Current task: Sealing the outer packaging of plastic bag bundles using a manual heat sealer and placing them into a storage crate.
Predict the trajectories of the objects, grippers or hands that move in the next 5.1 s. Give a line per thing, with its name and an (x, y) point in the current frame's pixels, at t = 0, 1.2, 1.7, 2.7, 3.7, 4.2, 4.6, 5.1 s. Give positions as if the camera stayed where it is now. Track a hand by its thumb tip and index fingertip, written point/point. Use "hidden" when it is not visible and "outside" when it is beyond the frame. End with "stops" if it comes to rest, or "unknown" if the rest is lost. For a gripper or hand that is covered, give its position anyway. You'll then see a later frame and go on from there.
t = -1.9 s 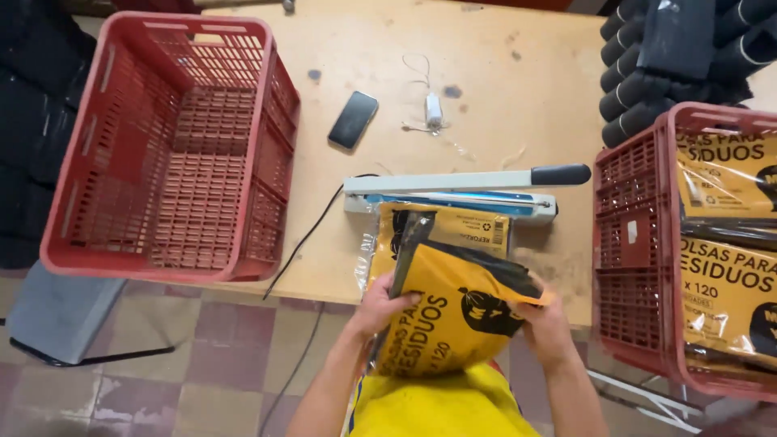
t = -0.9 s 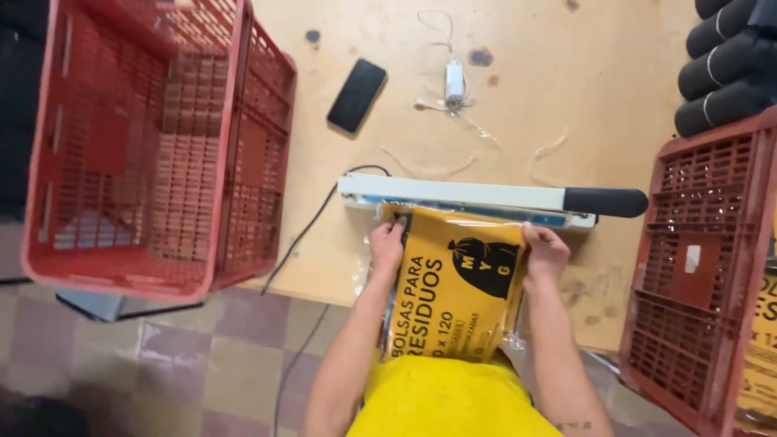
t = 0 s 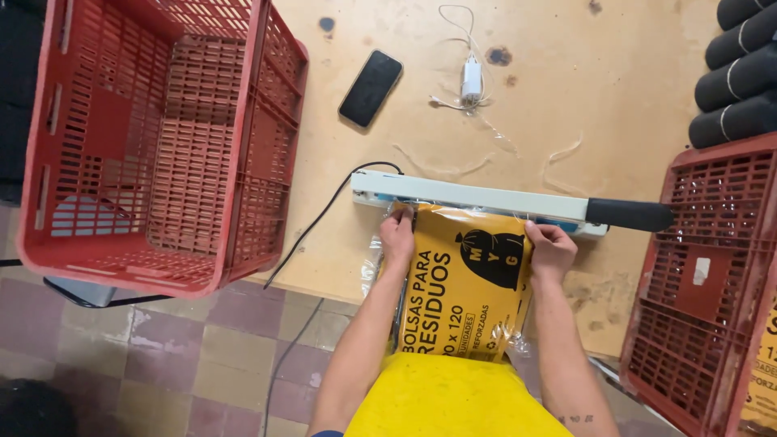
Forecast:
white heat sealer with black-handled lever: (498, 204) (486, 203) (480, 199) (502, 205) (482, 200) (467, 205) (461, 208) (460, 207)
right hand: (529, 223)/(534, 226) (587, 178)/(589, 182) (579, 179)/(582, 189) (617, 166)/(621, 163) (580, 188)/(582, 192) (548, 193)/(555, 181) stops

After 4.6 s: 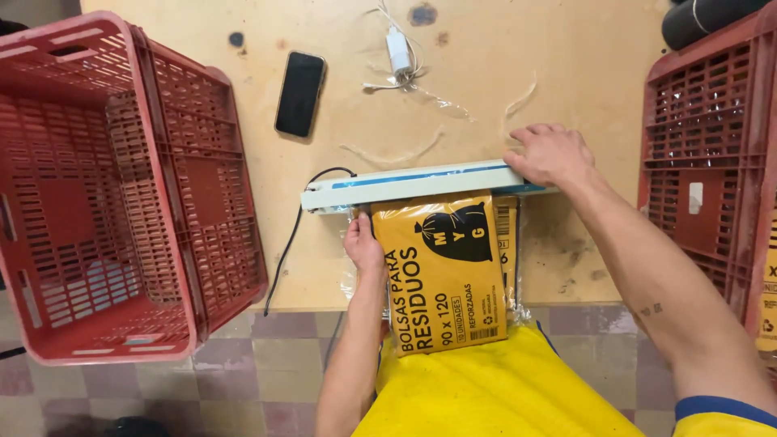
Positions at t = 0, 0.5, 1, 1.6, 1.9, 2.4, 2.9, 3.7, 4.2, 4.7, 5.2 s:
yellow pack of garbage bags: (439, 273) (440, 273) (441, 271) (445, 271) (450, 306) (393, 345) (353, 351) (150, 410) (102, 396) (149, 349) (147, 257)
left hand: (363, 214)/(372, 222) (363, 213)/(373, 222) (366, 213)/(375, 223) (372, 226)/(382, 232) (377, 266)/(387, 273) (366, 353)/(373, 358) (278, 377)/(288, 383) outside outside outside (47, 277)/(25, 254)
right hand: (505, 153)/(512, 135) (508, 154)/(512, 136) (508, 153)/(514, 137) (508, 193)/(524, 154) (479, 269)/(482, 258) (447, 356)/(434, 336) (403, 334)/(391, 329) (186, 424)/(180, 408) (117, 426)/(109, 391) (139, 369)/(134, 355) (135, 310)/(152, 269)

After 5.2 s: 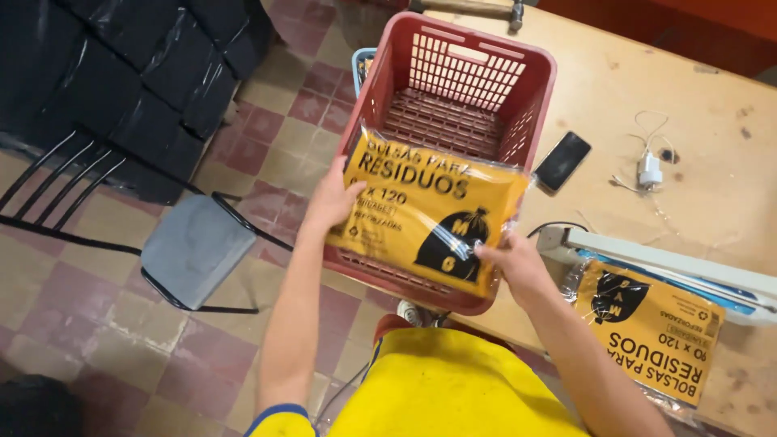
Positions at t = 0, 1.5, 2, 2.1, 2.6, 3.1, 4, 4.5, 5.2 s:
yellow pack of garbage bags: (427, 214) (401, 225) stops
yellow pack of garbage bags: outside outside outside outside (734, 390) (642, 404) (599, 350) stops
left hand: (369, 187)/(356, 161) (659, 415)/(661, 407) outside outside outside (685, 424)/(668, 409) (605, 278)/(605, 280) (609, 268)/(601, 266) (607, 268)/(601, 267)
right hand: (479, 249)/(491, 225) outside unknown

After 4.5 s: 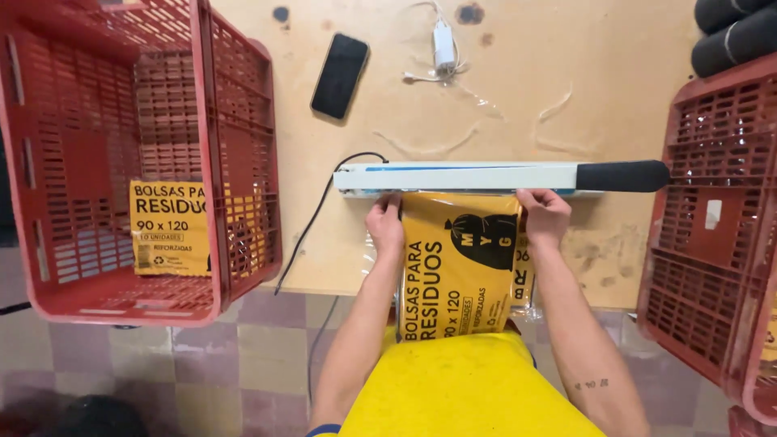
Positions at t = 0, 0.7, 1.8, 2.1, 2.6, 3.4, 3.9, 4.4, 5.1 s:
yellow pack of garbage bags: (459, 267) (455, 267) (454, 265) (454, 266) (459, 264) (457, 262) (457, 255) (459, 251) (457, 246)
right hand: (521, 193)/(523, 195) (510, 202)/(508, 203) (511, 200)/(513, 200) (513, 200)/(522, 198) (517, 196)/(532, 197) (640, 114)/(642, 115) (615, 126)/(620, 115) (576, 142)/(592, 124) (567, 147)/(582, 125)

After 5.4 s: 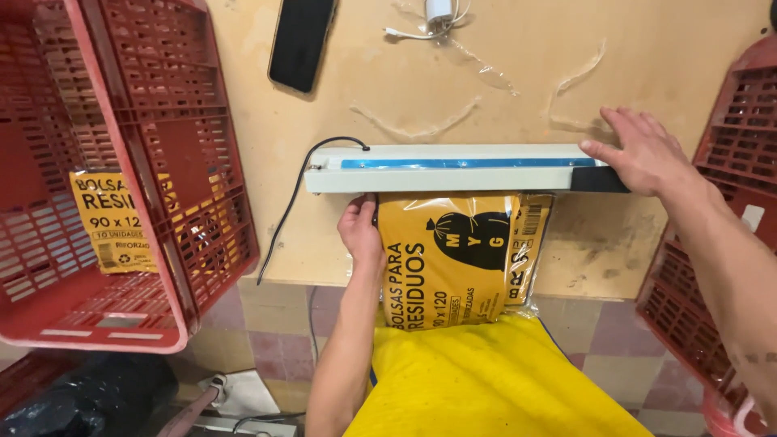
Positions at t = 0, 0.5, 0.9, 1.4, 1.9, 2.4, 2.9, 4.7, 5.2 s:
yellow pack of garbage bags: (446, 259) (444, 258) (439, 253) (446, 273) (354, 377) (379, 265) (136, 215) stops
white heat sealer with black-handled lever: (476, 175) (477, 164) (465, 150) (480, 190) (472, 173) stops
left hand: (370, 201)/(375, 201) (369, 196)/(374, 199) (372, 191)/(370, 187) (378, 239)/(381, 244) (324, 404)/(322, 402) outside/(10, 379) (63, 233)/(41, 212) unknown
right hand: (582, 141)/(604, 107) (582, 140)/(604, 108) (585, 143)/(616, 107) (581, 309)/(612, 277) (396, 392)/(382, 364) (455, 278)/(435, 243) (149, 236)/(173, 220) outside outside

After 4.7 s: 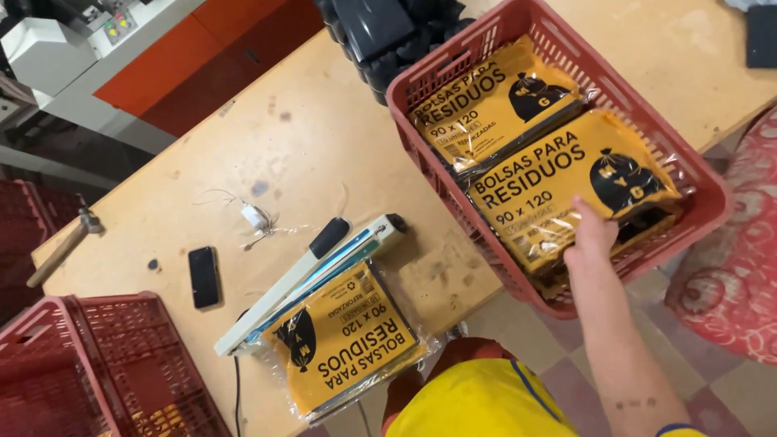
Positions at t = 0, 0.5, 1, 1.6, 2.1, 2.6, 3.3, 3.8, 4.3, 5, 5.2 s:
yellow pack of garbage bags: (573, 188) (612, 186) (327, 435) (318, 410) (335, 360) (342, 358) (336, 357) (331, 359) (337, 351) (331, 353) (328, 356)
right hand: (566, 203)/(594, 211) (610, 224)/(646, 207) (398, 399)/(403, 369) (337, 352)/(341, 344) (348, 291)/(354, 287) (349, 279)/(351, 279) (353, 270)/(353, 273) (347, 293)/(350, 288) (348, 272)/(348, 274) (312, 279)/(317, 284) (307, 202)/(305, 198)

